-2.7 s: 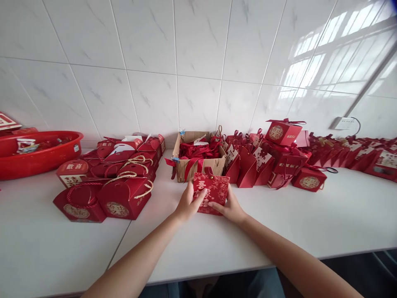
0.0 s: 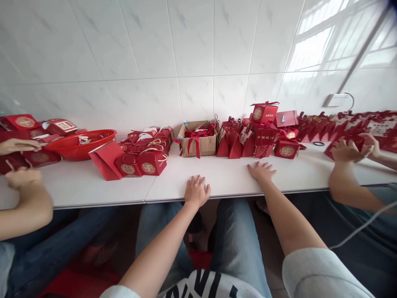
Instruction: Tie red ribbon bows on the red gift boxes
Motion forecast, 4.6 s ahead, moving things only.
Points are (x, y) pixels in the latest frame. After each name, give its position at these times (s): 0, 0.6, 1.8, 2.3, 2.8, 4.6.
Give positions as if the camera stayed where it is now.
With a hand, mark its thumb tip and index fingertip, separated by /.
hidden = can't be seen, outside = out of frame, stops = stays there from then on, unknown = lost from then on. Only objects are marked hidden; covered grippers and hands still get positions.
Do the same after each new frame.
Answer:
plain red tapered gift box: (109, 161) (109, 161) hidden (96, 156) hidden (176, 151)
right hand: (249, 165)/(259, 163) (249, 165)/(259, 163) (251, 183)/(246, 179) (245, 179)/(246, 170) (223, 163)/(222, 158) (193, 125)/(195, 124)

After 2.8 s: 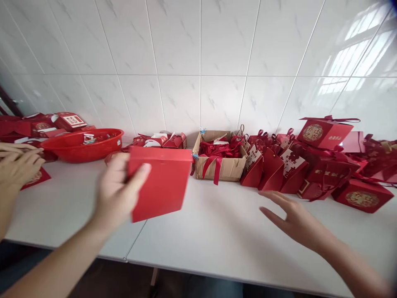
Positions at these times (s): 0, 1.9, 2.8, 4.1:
plain red tapered gift box: hidden (191, 183) (208, 184) (211, 190)
white illustrated wedding card: hidden (217, 142) (218, 178) (218, 186)
right hand: (266, 210)/(260, 196) (215, 134)/(217, 133) (231, 171)/(226, 174) (222, 176)/(225, 169)

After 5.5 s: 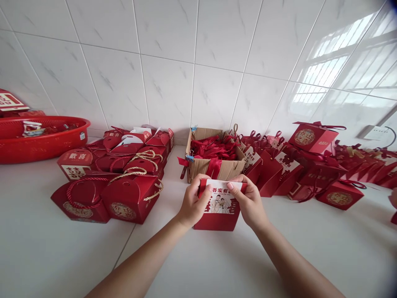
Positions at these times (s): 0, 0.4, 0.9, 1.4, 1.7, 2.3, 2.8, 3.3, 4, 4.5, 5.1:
cardboard box of red ribbons: (214, 156) (214, 156) (214, 156) (214, 156) (214, 156) (212, 150) stops
left hand: (212, 186)/(211, 187) (221, 190)/(217, 186) (220, 190)/(215, 194) (220, 190)/(214, 195) (220, 190)/(209, 199) (220, 190)/(209, 198) (219, 191)/(217, 184) (220, 193)/(217, 188) (221, 191)/(218, 192) (217, 190)/(213, 182) (216, 190)/(213, 184)
right hand: (229, 184)/(233, 188) (228, 186)/(232, 189) (229, 185)/(230, 188) (248, 166)/(232, 182) (217, 145)/(218, 144) (210, 172)/(214, 169) (205, 166)/(201, 155) (223, 166)/(217, 156) (211, 165)/(212, 163) (226, 163)/(214, 151) (221, 165)/(215, 162)

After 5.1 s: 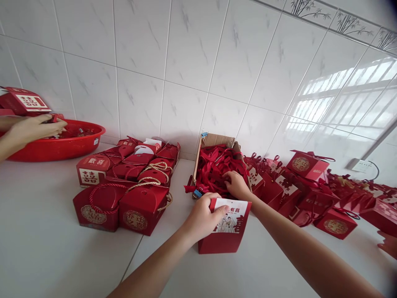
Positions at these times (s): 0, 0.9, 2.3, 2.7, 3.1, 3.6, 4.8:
plain red tapered gift box: (224, 226) (227, 225) (234, 218) (233, 219) (232, 223) (236, 223) (239, 224)
white illustrated wedding card: (230, 216) (230, 215) (234, 208) (233, 209) (234, 213) (236, 214) (240, 217)
red ribbon with gold fastener: hidden (257, 160) (271, 172) (275, 196) (247, 228) (241, 225) (243, 219)
left hand: (228, 205)/(223, 200) (228, 204)/(226, 201) (233, 198)/(228, 200) (233, 200)/(228, 204) (236, 205)/(233, 210) (238, 212)/(240, 213) (240, 217)/(245, 215)
right hand: (227, 182)/(222, 179) (270, 162)/(273, 160) (283, 163)/(288, 149) (281, 192)/(284, 188) (250, 214)/(247, 212) (251, 219)/(245, 221) (251, 216)/(250, 215)

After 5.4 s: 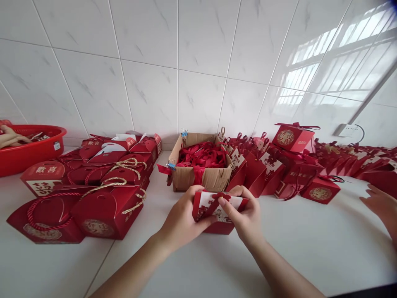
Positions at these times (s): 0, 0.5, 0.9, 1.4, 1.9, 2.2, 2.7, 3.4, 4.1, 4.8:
plain red tapered gift box: (217, 214) (227, 206) (220, 210) (217, 212) (217, 210) (216, 210) (219, 210) (218, 211) (213, 213) (211, 211)
white illustrated wedding card: (219, 207) (228, 197) (222, 209) (219, 214) (222, 217) (223, 217) (225, 217) (223, 218) (218, 220) (217, 218)
red ribbon with gold fastener: (217, 199) (208, 187) (201, 183) (198, 215) (201, 214) (201, 213) (204, 211) (206, 215) (197, 223) (199, 219)
left hand: (214, 217)/(206, 193) (195, 191)/(192, 194) (199, 170)/(182, 163) (205, 208)/(216, 203) (208, 208)/(217, 207) (208, 208)/(215, 208) (211, 205)/(217, 207) (214, 211)/(216, 220) (206, 222)/(210, 222) (207, 216)/(210, 217)
right hand: (221, 198)/(231, 203) (231, 186)/(241, 194) (221, 213)/(231, 216) (217, 221)/(228, 223) (217, 219)/(227, 221) (217, 218)/(226, 219) (217, 217)/(226, 219) (216, 219)/(224, 221) (213, 222)/(212, 212) (215, 217)/(215, 216)

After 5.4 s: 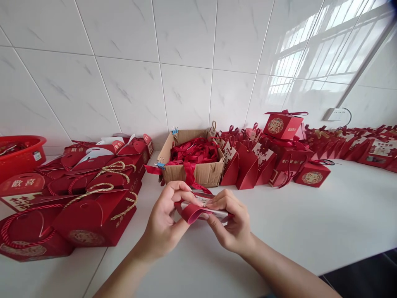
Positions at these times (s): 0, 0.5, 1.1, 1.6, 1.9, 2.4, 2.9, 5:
plain red tapered gift box: (205, 207) (208, 204) (334, 210) (328, 177) (325, 176) (324, 176) (307, 173) (305, 166)
white illustrated wedding card: (212, 212) (212, 206) (336, 198) (332, 169) (327, 168) (325, 168) (309, 164) hidden
red ribbon with gold fastener: (192, 213) (194, 205) (346, 178) (340, 158) (335, 157) (333, 158) (314, 154) hidden
small red hexagonal gift box: (312, 175) (312, 175) (312, 175) hidden hidden hidden hidden (333, 178)
left hand: (198, 209)/(189, 194) (201, 211)/(195, 186) (215, 226)/(216, 200) (212, 223)/(214, 199) (212, 222)/(213, 199) (210, 217)/(212, 198) (211, 218)/(213, 200) (209, 216)/(210, 200)
right hand: (206, 212)/(209, 214) (206, 207)/(211, 206) (343, 188)/(350, 194) (325, 172)/(347, 177) (316, 182)/(333, 183) (313, 187)/(331, 181) (302, 184)/(312, 181) (337, 193)/(338, 205)

